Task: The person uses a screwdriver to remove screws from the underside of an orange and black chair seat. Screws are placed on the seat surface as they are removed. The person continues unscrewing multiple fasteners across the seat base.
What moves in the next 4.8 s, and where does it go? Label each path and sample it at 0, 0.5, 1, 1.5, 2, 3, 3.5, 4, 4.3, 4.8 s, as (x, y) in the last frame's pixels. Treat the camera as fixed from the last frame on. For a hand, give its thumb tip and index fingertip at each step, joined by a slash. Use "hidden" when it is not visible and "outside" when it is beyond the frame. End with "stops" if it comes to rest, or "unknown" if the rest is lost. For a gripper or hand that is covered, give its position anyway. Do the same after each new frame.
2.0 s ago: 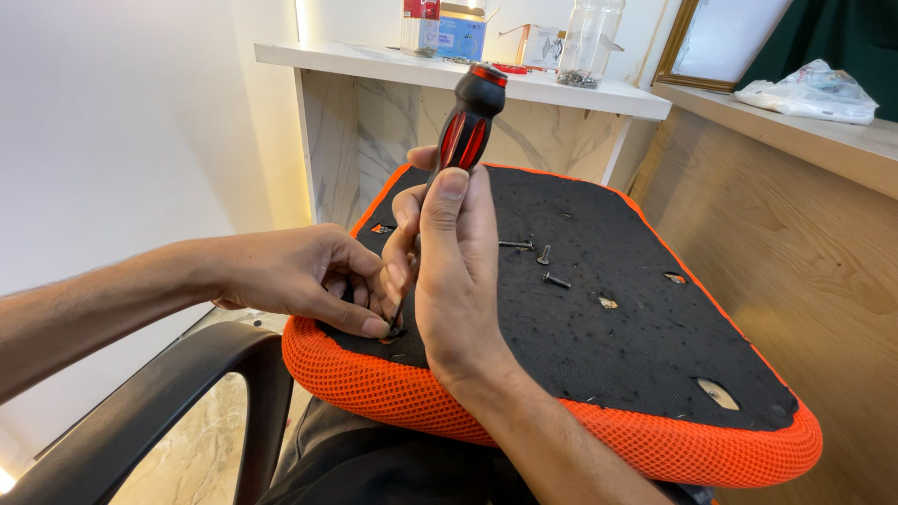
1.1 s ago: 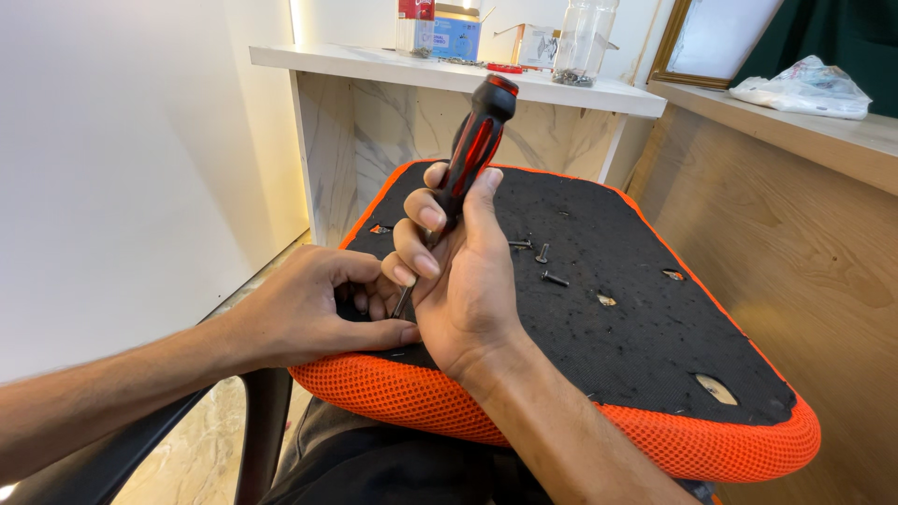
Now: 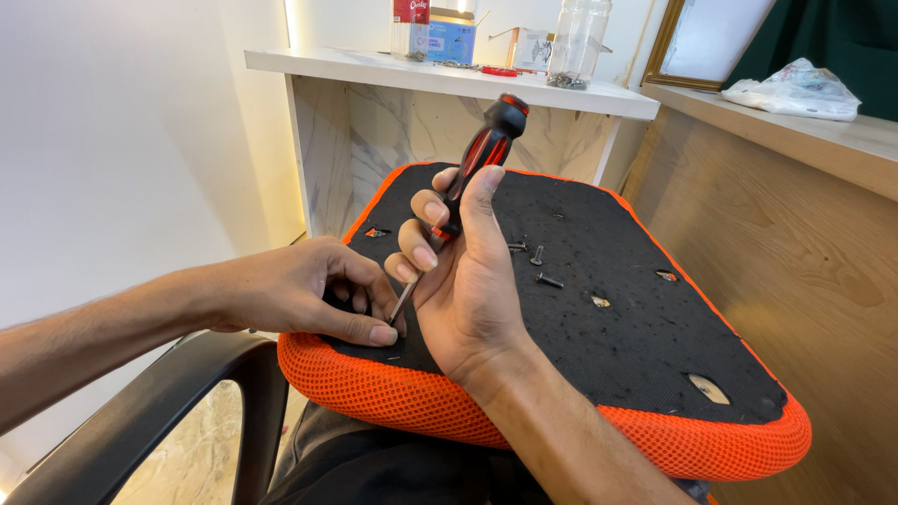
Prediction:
left hand: (388, 342)/(383, 342) (389, 343)/(388, 340) (379, 348)/(385, 338) (336, 317)/(392, 319) (336, 313)/(396, 315) (336, 316)/(394, 318) (330, 316)/(393, 318) (336, 317)/(393, 321) (334, 315)/(393, 317) (322, 318)/(399, 316)
right hand: (504, 166)/(441, 184) (511, 166)/(435, 184) (487, 167)/(417, 171) (516, 166)/(440, 190) (510, 170)/(445, 190) (507, 159)/(427, 181) (510, 174)/(445, 195) (502, 172)/(430, 186) (509, 173)/(450, 197) (516, 163)/(437, 187)

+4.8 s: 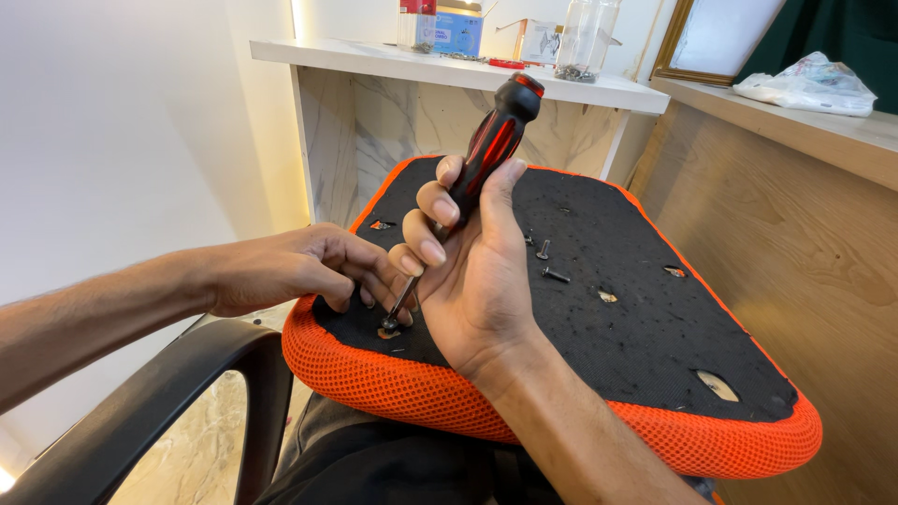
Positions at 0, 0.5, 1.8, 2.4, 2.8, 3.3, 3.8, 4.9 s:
red and black screwdriver: (463, 194) (467, 198) (470, 198) (475, 204) (466, 197) (439, 190) stops
right hand: (528, 151)/(448, 175) (527, 147)/(455, 169) (528, 162)/(474, 172) (538, 162)/(468, 172) (529, 155)/(454, 172) (504, 143)/(425, 172) (499, 153)/(427, 174) (501, 151)/(431, 191)

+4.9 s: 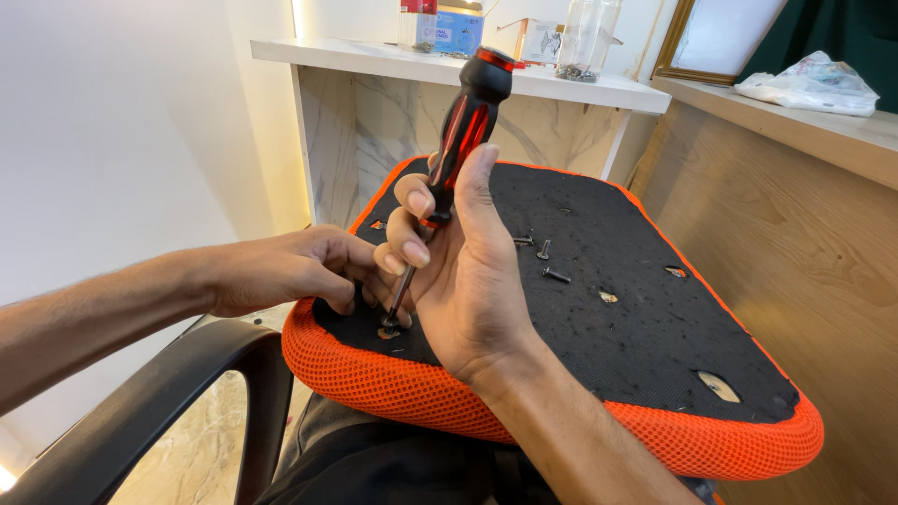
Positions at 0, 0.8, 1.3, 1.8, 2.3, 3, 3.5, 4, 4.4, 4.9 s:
left hand: (337, 313)/(401, 316) (363, 326)/(405, 311) (366, 325)/(405, 309) (366, 326)/(404, 308) (368, 327)/(402, 314) (376, 335)/(407, 314) stops
right hand: (501, 150)/(431, 190) (520, 134)/(431, 174) (521, 150)/(444, 179) (522, 132)/(435, 168) (516, 153)/(449, 180) (520, 155)/(441, 179) (507, 146)/(426, 165) (519, 150)/(443, 170) (510, 141)/(436, 170) (506, 150)/(431, 180)

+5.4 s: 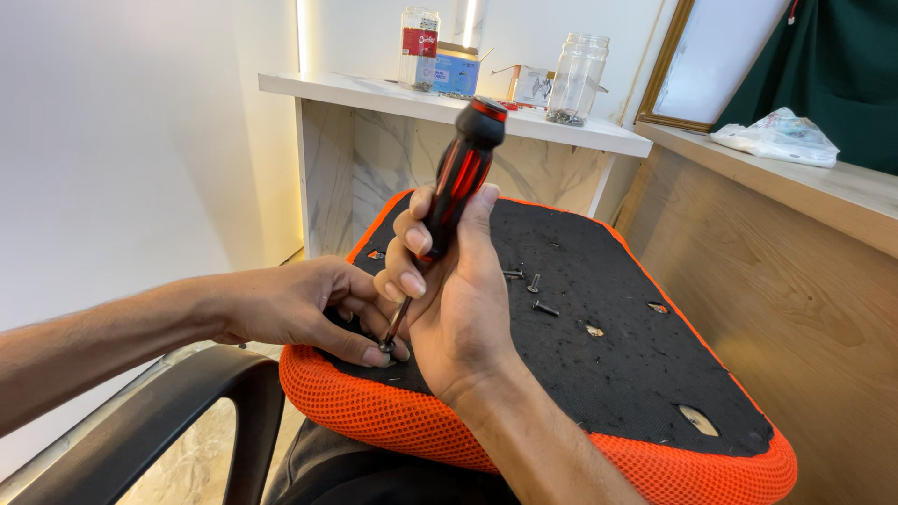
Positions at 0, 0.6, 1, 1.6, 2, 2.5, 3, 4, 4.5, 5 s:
red and black screwdriver: (442, 220) (440, 221) (428, 218) (436, 218) (435, 217) (433, 247) (463, 249) (587, 275) (561, 294) (561, 295)
dark metal screw: (384, 349) (385, 349) (387, 350) (386, 348) (387, 349) (393, 363) (416, 339) (454, 301) hidden hidden
left hand: (374, 360)/(401, 346) (377, 364)/(403, 347) (376, 365)/(402, 352) (378, 363)/(403, 351) (376, 363)/(403, 350) (374, 362)/(400, 351) (390, 369)/(406, 354) (497, 316)/(489, 300) (494, 314)/(495, 278) (499, 306)/(494, 255)
right hand: (500, 177)/(419, 206) (491, 188)/(431, 210) (481, 190)/(419, 212) (506, 181)/(418, 212) (496, 182)/(421, 209) (488, 192)/(410, 219) (507, 204)/(452, 216) (611, 220)/(563, 244) (563, 237)/(535, 264) (568, 238)/(536, 266)

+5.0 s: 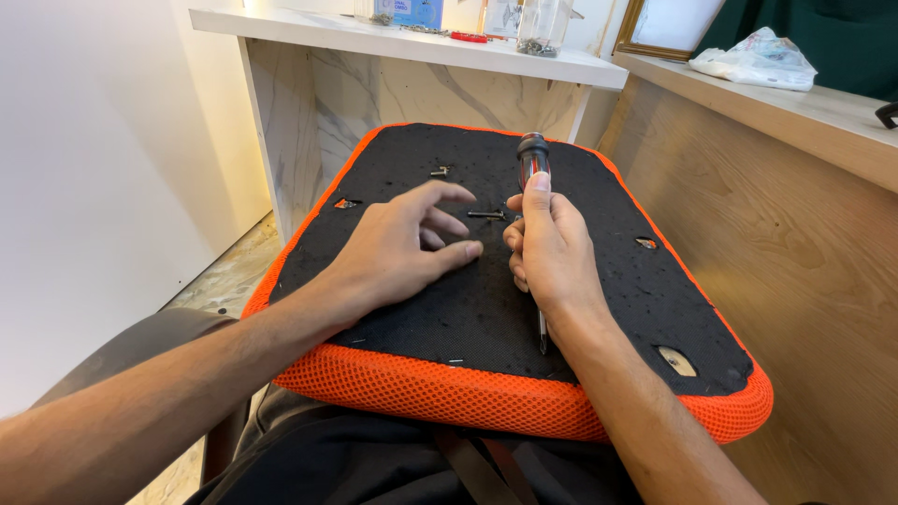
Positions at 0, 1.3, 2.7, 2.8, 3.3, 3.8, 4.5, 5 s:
red and black screwdriver: (537, 237) (571, 229) (458, 142) (454, 152) (450, 146) (455, 151) stops
left hand: (473, 253)/(466, 199) (494, 211)/(493, 175) (391, 275)/(415, 252) stops
right hand: (543, 175)/(511, 209) (594, 188)/(562, 195) (451, 119)/(457, 108) (446, 132)/(450, 124) (459, 121)/(434, 115) (486, 119)/(447, 128) (502, 110)/(442, 123) (490, 113)/(454, 131)

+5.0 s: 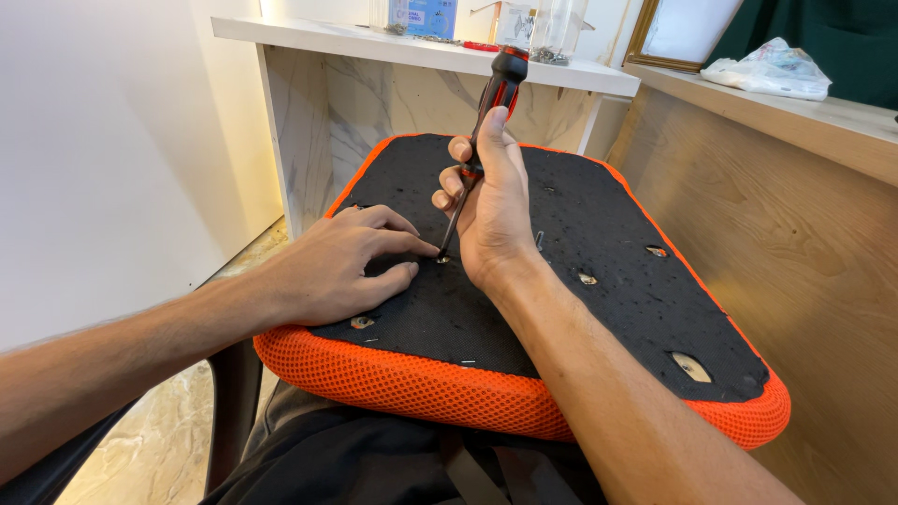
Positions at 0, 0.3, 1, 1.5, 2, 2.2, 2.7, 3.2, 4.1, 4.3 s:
right hand: (509, 111)/(471, 130) (522, 107)/(469, 148) (518, 107)/(478, 134) (530, 110)/(465, 129) (522, 108)/(471, 140) (528, 114)/(466, 131) (517, 108)/(482, 129) (477, 111)/(453, 130) (501, 122)/(463, 131) (497, 127)/(477, 126)

